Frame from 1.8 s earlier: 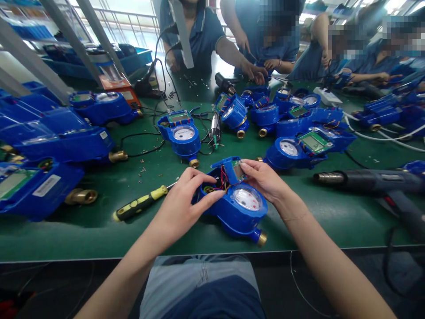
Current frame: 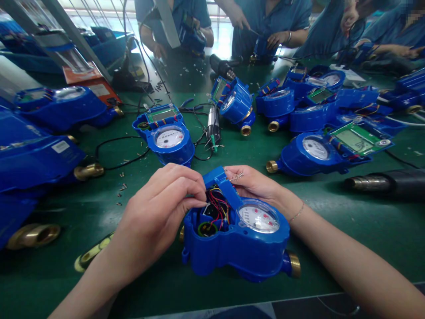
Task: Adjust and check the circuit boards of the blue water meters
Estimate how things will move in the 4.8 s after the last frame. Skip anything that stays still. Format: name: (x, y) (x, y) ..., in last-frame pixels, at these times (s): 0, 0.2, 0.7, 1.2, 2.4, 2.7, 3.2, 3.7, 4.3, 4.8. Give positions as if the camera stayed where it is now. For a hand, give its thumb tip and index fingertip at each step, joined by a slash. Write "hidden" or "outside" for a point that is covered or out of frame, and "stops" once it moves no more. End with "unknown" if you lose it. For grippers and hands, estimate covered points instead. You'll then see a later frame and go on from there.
blue water meter: (238, 234) (237, 234) (237, 234) (229, 242) (233, 244) (234, 245) (235, 245) (236, 245) (242, 242) (239, 297)
LCD circuit board in blue holder: (222, 184) (221, 185) (220, 186) (216, 187) (211, 182) (211, 181) (212, 182) (209, 185) (215, 194) (234, 228)
left hand: (201, 196)/(203, 204) (203, 198)/(205, 206) (199, 194)/(204, 202) (200, 193)/(203, 198) (198, 204)/(210, 199) (200, 204)/(210, 199) (199, 206)/(212, 202) (196, 203)/(205, 200) (219, 263)/(200, 213) (189, 275)/(186, 223)
right hand: (223, 179)/(218, 178) (221, 180)/(220, 179) (221, 177)/(215, 178) (210, 212)/(213, 194) (213, 200)/(215, 205) (214, 200)/(215, 205) (213, 201)/(215, 206) (214, 197)/(213, 201) (223, 211)/(206, 177) (237, 285)/(252, 198)

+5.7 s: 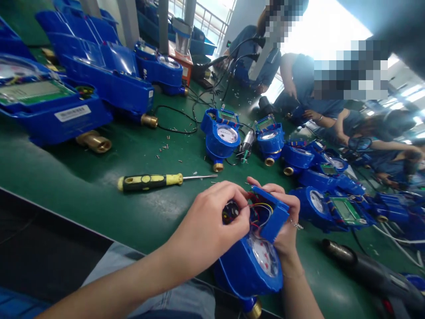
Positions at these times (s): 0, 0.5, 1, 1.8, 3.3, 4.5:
blue water meter: (247, 255) (246, 257) (251, 254) (251, 252) (244, 234) (242, 239)
LCD circuit board in blue holder: (271, 211) (273, 215) (269, 211) (264, 204) (258, 189) (247, 188)
left hand: (243, 206)/(247, 213) (251, 214)/(271, 207) (258, 207)/(268, 214) (245, 200)/(250, 214) (224, 228)/(233, 194) (232, 189)/(234, 181)
right hand: (253, 232)/(272, 198) (254, 236)/(277, 205) (256, 240)/(274, 201) (253, 234)/(270, 198) (250, 221)/(265, 175) (241, 214)/(254, 171)

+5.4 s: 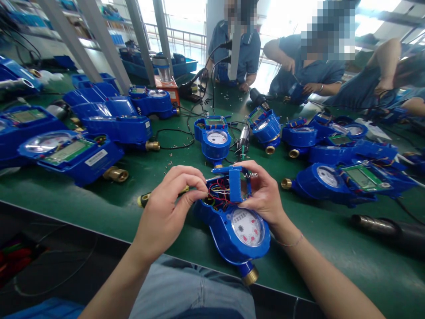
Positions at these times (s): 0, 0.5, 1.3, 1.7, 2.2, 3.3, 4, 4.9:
blue water meter: (234, 225) (234, 224) (233, 226) (227, 227) (227, 230) (220, 235) (214, 238) (218, 202)
LCD circuit board in blue holder: (233, 183) (234, 182) (234, 185) (239, 191) (236, 192) (218, 195) (223, 196) (218, 187)
left hand: (203, 186)/(205, 194) (203, 188)/(202, 198) (207, 188)/(210, 198) (204, 196)/(209, 171) (222, 223)/(233, 161) (193, 216)/(204, 205) (201, 234)/(209, 204) (217, 204)/(213, 208)
right hand: (232, 207)/(237, 166) (234, 207)/(237, 165) (235, 212)/(238, 167) (242, 224)/(243, 176) (237, 223)/(243, 181) (222, 231)/(216, 177) (225, 217)/(228, 190) (225, 208)/(224, 190)

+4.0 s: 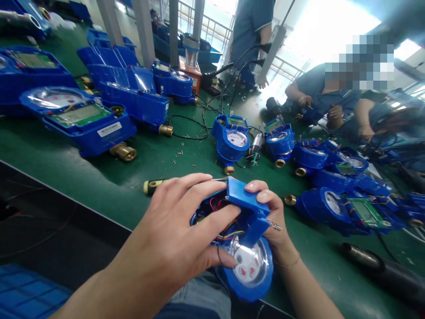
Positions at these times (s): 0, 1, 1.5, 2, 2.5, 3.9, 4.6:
blue water meter: (240, 250) (240, 210) (241, 198) (236, 251) (235, 259) (230, 255) (229, 256)
LCD circuit board in blue holder: (250, 206) (243, 195) (243, 197) (243, 199) (241, 205) (236, 205) (233, 205)
left hand: (228, 244)/(238, 212) (238, 212)/(234, 215) (242, 202)/(238, 207) (179, 183)/(176, 193) (219, 203)/(227, 200) (222, 218)/(229, 226) (212, 232)/(225, 218)
right hand: (250, 228)/(256, 200) (246, 218)/(251, 200) unknown

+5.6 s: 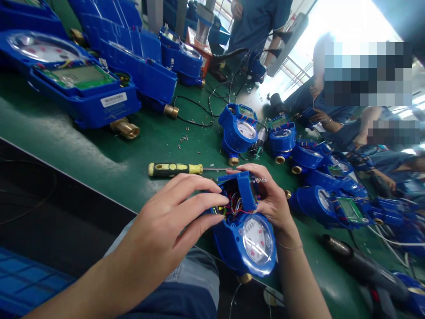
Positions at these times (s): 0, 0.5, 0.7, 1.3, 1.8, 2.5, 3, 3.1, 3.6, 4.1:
blue water meter: (244, 232) (247, 238) (246, 240) (244, 236) (244, 237) (246, 241) (249, 238) (250, 242) (245, 245) (243, 243)
left hand: (215, 212)/(228, 204) (227, 204)/(231, 209) (219, 204)/(226, 195) (215, 205)/(223, 195) (214, 193)/(217, 206) (226, 208)/(230, 188) (239, 234)/(233, 207) (238, 232)/(232, 206) (222, 232)/(228, 196) (218, 220)/(218, 203)
right hand: (247, 214)/(243, 169) (248, 221)/(243, 169) (249, 221)/(243, 170) (252, 218)/(244, 169) (248, 219)/(243, 170) (250, 219)/(246, 170) (251, 219)/(242, 168) (250, 234)/(244, 170) (235, 208)/(243, 172) (231, 206)/(231, 171)

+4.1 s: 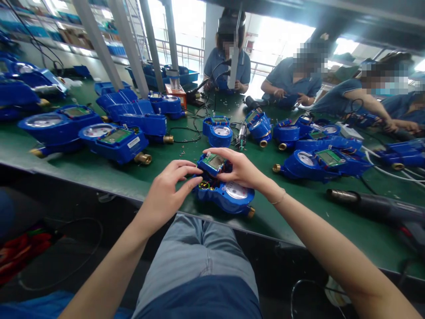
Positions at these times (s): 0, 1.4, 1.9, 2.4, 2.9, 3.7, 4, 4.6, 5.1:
blue water meter: (227, 193) (227, 187) (226, 186) (226, 186) (226, 187) (225, 185) stops
LCD circuit board in blue holder: (212, 163) (215, 162) (214, 162) (214, 162) (215, 162) (217, 159) (219, 159) (221, 157) (222, 158)
left hand: (202, 179)/(203, 173) (206, 175)/(210, 179) (203, 169)/(204, 172) (200, 168)/(201, 170) (201, 168)/(202, 169) (214, 175)/(223, 168) (214, 175)/(222, 168) (212, 176)/(210, 159) (208, 178)/(206, 163)
right hand: (215, 175)/(205, 153) (213, 176)/(202, 150) (214, 176)/(204, 149) (215, 175)/(205, 149) (215, 176)/(206, 150) (219, 181)/(221, 150) (220, 182)/(224, 149) (221, 182)/(230, 152) (222, 183)/(231, 154)

